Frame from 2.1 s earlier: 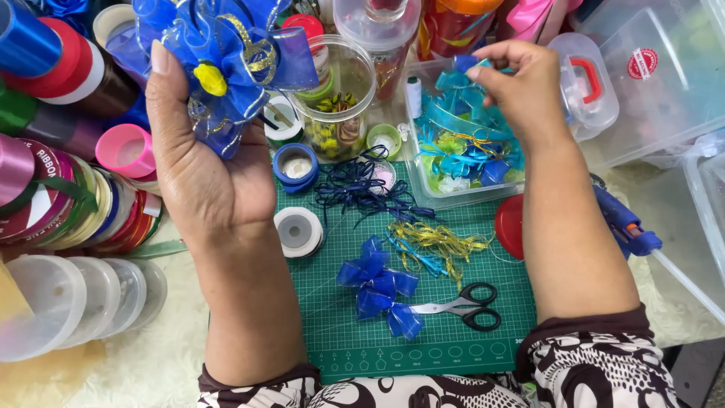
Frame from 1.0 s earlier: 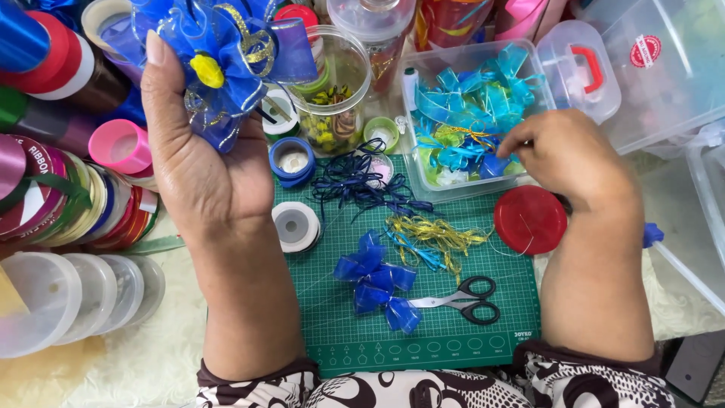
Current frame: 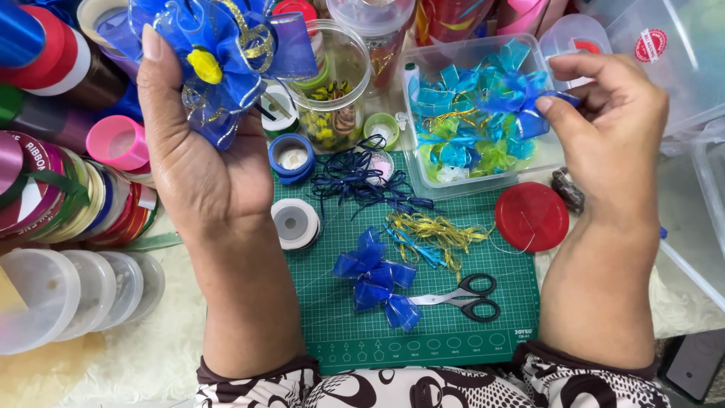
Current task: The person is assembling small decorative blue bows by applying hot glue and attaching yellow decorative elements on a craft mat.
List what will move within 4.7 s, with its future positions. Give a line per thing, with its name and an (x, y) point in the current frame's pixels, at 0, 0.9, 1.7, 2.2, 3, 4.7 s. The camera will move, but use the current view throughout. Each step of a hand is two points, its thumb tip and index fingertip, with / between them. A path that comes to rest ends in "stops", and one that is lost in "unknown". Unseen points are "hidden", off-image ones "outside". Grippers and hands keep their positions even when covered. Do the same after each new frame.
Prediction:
bunch of blue ribbon flowers with yellow centers: (217, 59) (214, 59) (215, 58) (227, 61) (456, 87) (471, 117)
blue organza bow: (524, 102) (389, 222) stops
small round blue ribbon flower: hidden hidden (459, 147) (472, 163) (441, 273) (441, 273)
left hand: (148, 42)/(165, 9) (145, 40)/(167, 10) (147, 43)/(165, 11) (161, 43)/(173, 9) (456, 77)/(413, 53) (431, 139)/(404, 115)
right hand: (539, 97)/(552, 60) (507, 154)/(475, 168) (457, 163)/(457, 118) (473, 175)/(461, 137) (445, 340)/(426, 302) (465, 248)/(455, 230)

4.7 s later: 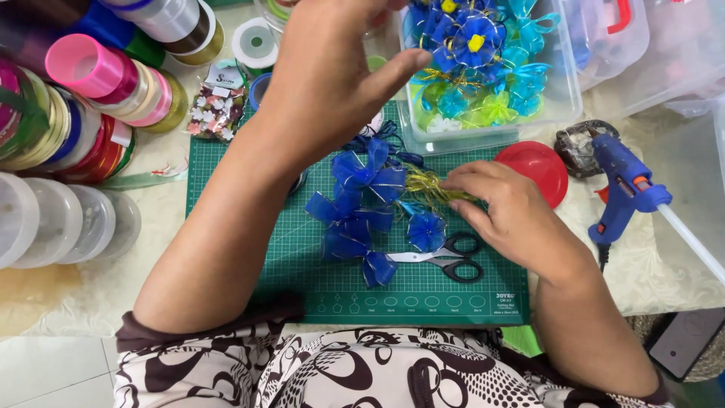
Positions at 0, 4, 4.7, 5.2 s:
blue organza bow: (369, 175) (369, 175) (355, 180) (384, 130)
left hand: (416, 64)/(384, 29) outside/(6, 119) (349, 133)/(347, 118) (384, 160)/(366, 74)
right hand: (452, 203)/(443, 184) (544, 8)/outside (375, 176)/(361, 164) (431, 144)/(407, 111)

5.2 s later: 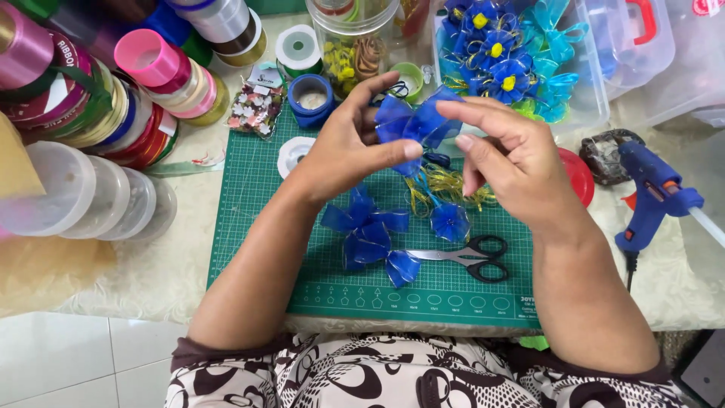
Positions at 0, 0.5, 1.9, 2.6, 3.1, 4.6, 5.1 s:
blue organza bow: (415, 127) (405, 148) (347, 87) (302, 68) (296, 67) (361, 166) (361, 166)
left hand: (416, 150)/(399, 75) (402, 157)/(411, 108) (350, 97)/(337, 70) (309, 78)/(295, 59) (304, 75)/(292, 57) (407, 164)/(405, 117) (407, 161)/(406, 115)
right hand: (461, 138)/(439, 107) (427, 162)/(427, 114) (482, 99)/(478, 92) (366, 123)/(366, 116) (408, 217)/(398, 206) (420, 153)/(418, 133) (433, 136)/(434, 132)

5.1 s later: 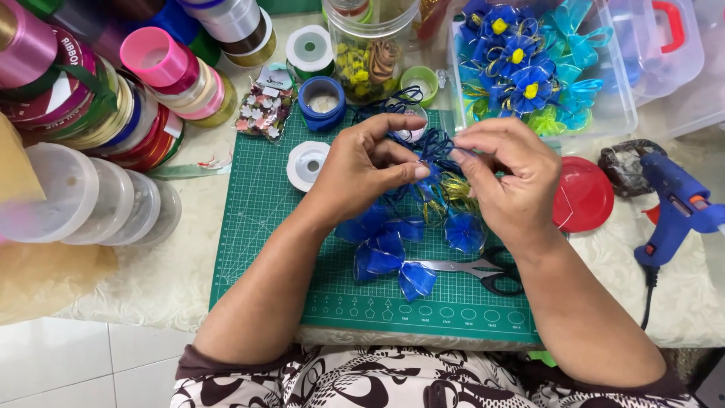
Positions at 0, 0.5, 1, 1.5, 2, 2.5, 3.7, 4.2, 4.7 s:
thin navy ribbon bow: (439, 156) (416, 149) (416, 141) (410, 137) (418, 144) (442, 163) (426, 144) (434, 159) (444, 170)
left hand: (426, 172)/(424, 124) (418, 148)/(406, 101) (410, 136)/(394, 81) (408, 130)/(378, 70) (416, 141)/(383, 70) (442, 173)/(421, 82) (422, 141)/(379, 70) (426, 155)/(388, 74) (439, 171)/(417, 87)
right hand: (454, 148)/(456, 144) (435, 168)/(430, 168) (433, 164)/(433, 164) (422, 170)/(421, 179) (437, 187)/(436, 200) (456, 158)/(455, 153) (439, 169)/(443, 166) (467, 157)/(466, 163) (477, 148)/(472, 152)

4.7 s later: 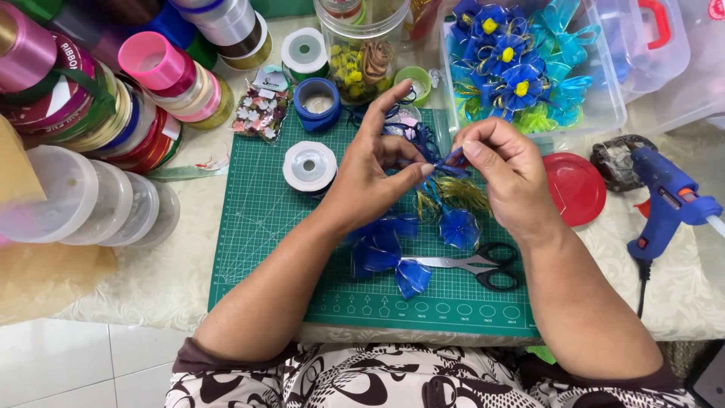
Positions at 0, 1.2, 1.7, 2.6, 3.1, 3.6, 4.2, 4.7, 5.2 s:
thin navy ribbon bow: (437, 167) (423, 145) (427, 163) (432, 161) (448, 170) (471, 204) (471, 209) (482, 219) (481, 221)
blue hot glue gun: (669, 192) (669, 192) (669, 192) (669, 192) (669, 192) (669, 192) (685, 222) (589, 264) (579, 261)
left hand: (431, 166)/(408, 84) (414, 142)/(377, 76) (420, 161)/(395, 80) (426, 169)/(412, 97) (433, 174)/(439, 141) (460, 236)/(461, 237) (459, 244)/(459, 243) (467, 257)/(469, 258) (471, 259)/(471, 261)
right hand: (467, 143)/(462, 147) (449, 164)/(446, 155) (452, 165)/(459, 175) (439, 162)/(442, 164) (506, 189)/(505, 168) (631, 265)/(673, 252) (655, 230)/(644, 222) (568, 286)/(562, 270) (558, 279)/(553, 271)

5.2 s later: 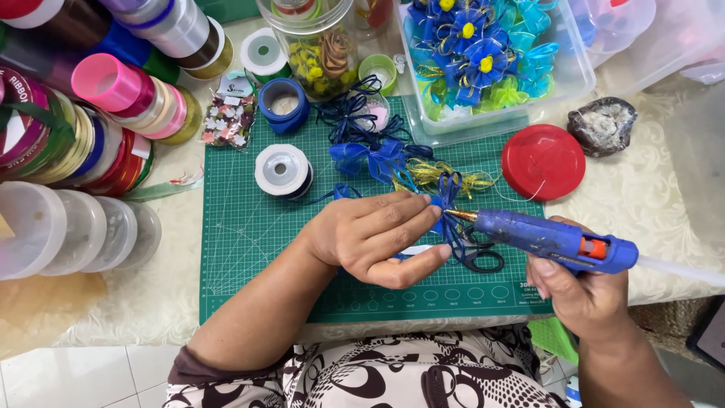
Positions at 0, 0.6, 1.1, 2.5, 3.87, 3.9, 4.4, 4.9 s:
blue organza bow: (369, 159) (369, 159) (369, 159) (369, 159) (392, 123) stops
thin navy ribbon bow: (446, 210) (445, 210) (445, 211) (298, 97) (396, 147) (397, 147) (394, 140) (392, 138)
blue hot glue gun: (548, 240) (547, 242) (548, 242) (648, 152) stops
left hand: (442, 249)/(438, 252) (443, 249)/(440, 252) (441, 250)/(440, 252) (294, 109)/(245, 84) (389, 153)/(345, 109) (391, 153)/(345, 110) (389, 146)/(343, 103) (386, 143)/(341, 104)
right hand: (538, 258)/(534, 250) (538, 259)/(534, 257) (539, 256)/(535, 264) (632, 205)/(672, 213) (437, 112)/(440, 115) (437, 112)/(441, 116) (438, 119)/(438, 122) (433, 124)/(433, 126)

